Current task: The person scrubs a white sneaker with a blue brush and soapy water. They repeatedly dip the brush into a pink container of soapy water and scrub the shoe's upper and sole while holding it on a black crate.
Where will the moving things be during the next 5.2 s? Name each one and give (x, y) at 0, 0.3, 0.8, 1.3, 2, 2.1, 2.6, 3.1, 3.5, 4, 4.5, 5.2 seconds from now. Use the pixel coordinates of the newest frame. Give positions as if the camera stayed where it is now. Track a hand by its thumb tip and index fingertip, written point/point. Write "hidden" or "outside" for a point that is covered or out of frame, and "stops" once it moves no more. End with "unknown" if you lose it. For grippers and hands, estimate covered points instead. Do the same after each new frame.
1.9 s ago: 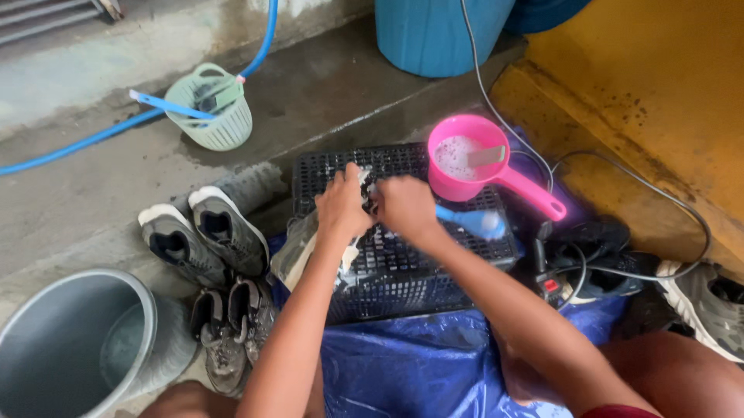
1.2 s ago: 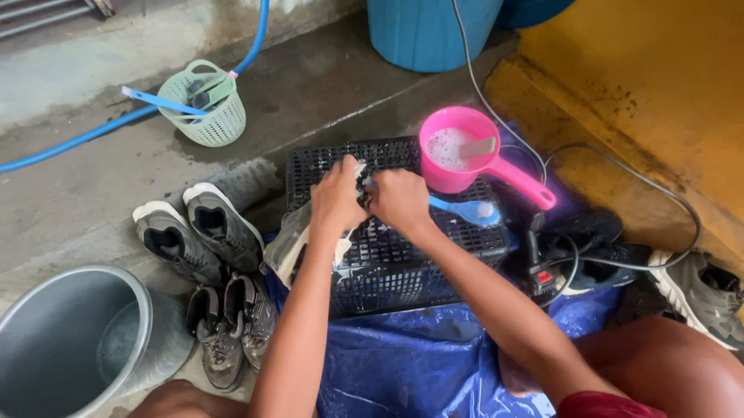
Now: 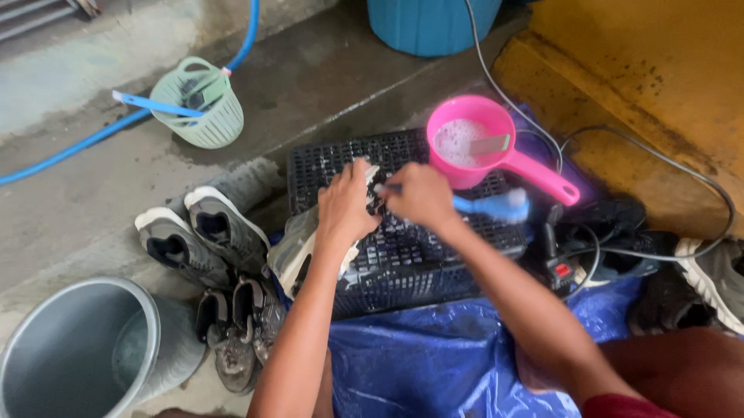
right hand: (383, 195)/(385, 186) (389, 193)/(390, 184) (394, 198)/(391, 195) (393, 206)/(394, 201) (391, 196)/(397, 194) (385, 204)/(391, 202) (385, 203)/(392, 203) (384, 205)/(389, 202) (391, 196)/(396, 194) stops

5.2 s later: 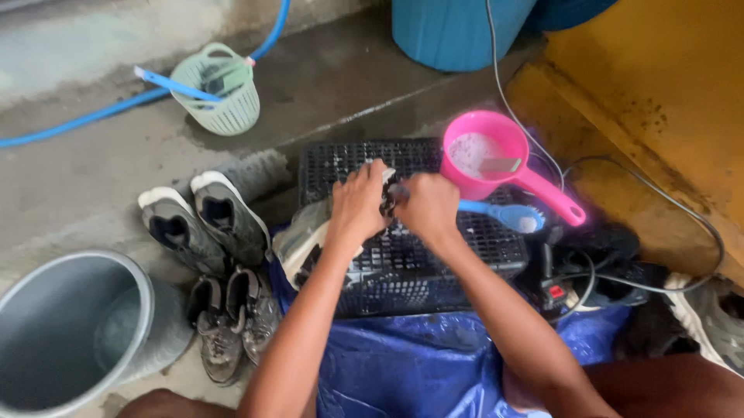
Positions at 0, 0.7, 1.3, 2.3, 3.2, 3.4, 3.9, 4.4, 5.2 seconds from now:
blue double-ended scrub brush: (467, 206) (465, 208) (520, 172) (464, 205) (465, 204) (463, 205) (458, 224) (454, 231) (456, 223)
right hand: (399, 198)/(408, 198) (394, 205)/(402, 203) (465, 154)/(448, 125) (402, 205)/(404, 197) (405, 192)/(411, 187) (400, 199)/(406, 193) (397, 208)/(405, 203) (397, 208)/(406, 205) (398, 198)/(406, 194)

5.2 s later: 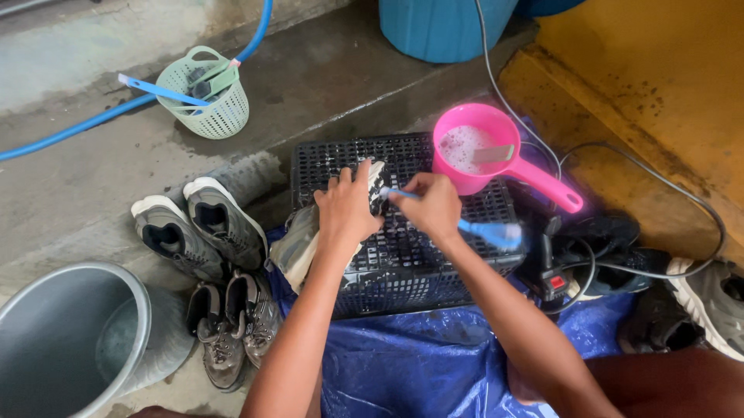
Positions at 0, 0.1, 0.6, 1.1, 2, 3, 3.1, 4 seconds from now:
blue double-ended scrub brush: (452, 219) (449, 225) (453, 221) (450, 223) (447, 222) (460, 204) stops

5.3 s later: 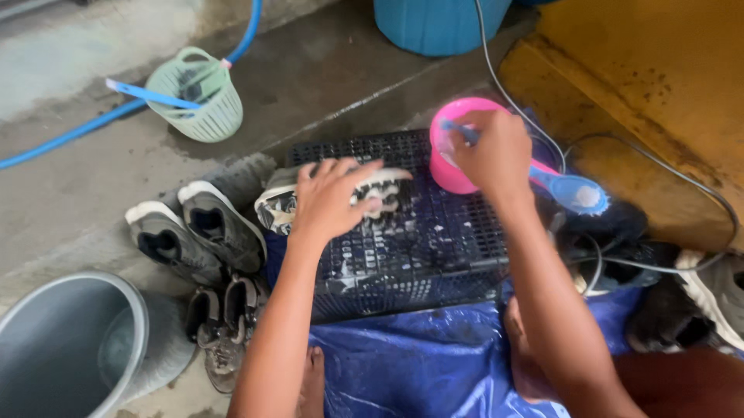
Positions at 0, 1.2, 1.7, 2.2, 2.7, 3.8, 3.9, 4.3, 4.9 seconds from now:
blue double-ended scrub brush: (523, 170) (471, 215) (475, 211) (473, 211) (473, 208) (473, 194) (470, 199) (464, 213) (469, 196)
left hand: (378, 206)/(379, 169) (375, 221)/(380, 167) stops
right hand: (455, 139)/(456, 127) (408, 195)/(414, 187) (409, 190)/(415, 184) (404, 198)/(408, 189) (406, 194)/(412, 188) (403, 194)/(406, 184) (399, 195)/(403, 187) (398, 202)/(399, 195) (399, 193)/(399, 184)

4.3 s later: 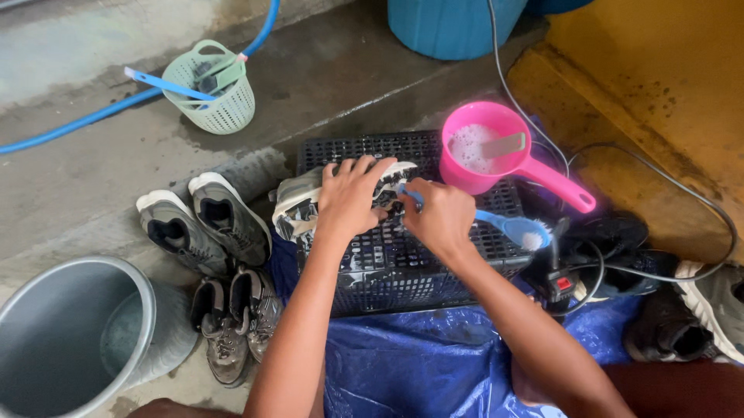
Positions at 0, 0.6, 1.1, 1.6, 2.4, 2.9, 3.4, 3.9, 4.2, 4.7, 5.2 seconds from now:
blue double-ended scrub brush: (473, 214) (478, 197) (476, 216) (474, 213) (467, 223) (465, 215) (464, 210) (528, 178) (534, 159) (473, 189) (468, 200)
left hand: (384, 215)/(391, 163) (383, 218)/(392, 164) (384, 220)/(390, 164) (384, 218)/(389, 165) (385, 217)/(391, 163) (382, 223)/(390, 164) (384, 221)/(390, 163) (379, 225)/(382, 153) (369, 212)/(382, 160) stops
right hand: (409, 200)/(410, 193) (410, 191)/(410, 183) (406, 194)/(413, 186) (403, 197)/(410, 191) (401, 199)/(407, 193) (400, 194)/(403, 187) (395, 193)/(401, 191) (456, 154)/(453, 146) (467, 162)/(460, 158) (402, 190)/(404, 184) (398, 197)/(402, 194)

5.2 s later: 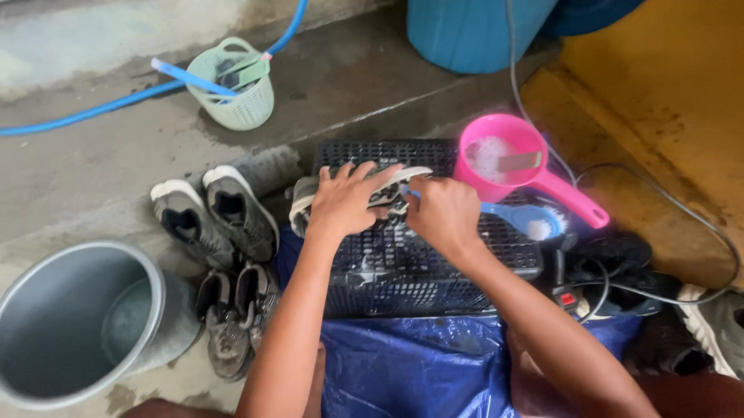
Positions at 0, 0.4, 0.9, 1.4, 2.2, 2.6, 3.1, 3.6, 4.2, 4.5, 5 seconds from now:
white and grey sneaker: (360, 199) (359, 199) (361, 198) (362, 197) (362, 198) (361, 199) (361, 201) (360, 214) (360, 215) (371, 224) (371, 223)
blue double-ended scrub brush: (482, 208) (482, 202) (483, 202) (482, 205) (483, 202) (481, 207) (474, 217) (476, 228) (464, 236) (472, 229) (478, 218)
left hand: (388, 212)/(398, 167) (388, 211)/(398, 168) (388, 212)/(398, 168) (391, 214)/(398, 171) (388, 212)/(397, 168) (387, 211)/(398, 167) (387, 212)/(396, 170) (394, 220)/(389, 165) (394, 212)/(381, 160) (401, 217)/(382, 157) (399, 220)/(388, 158)

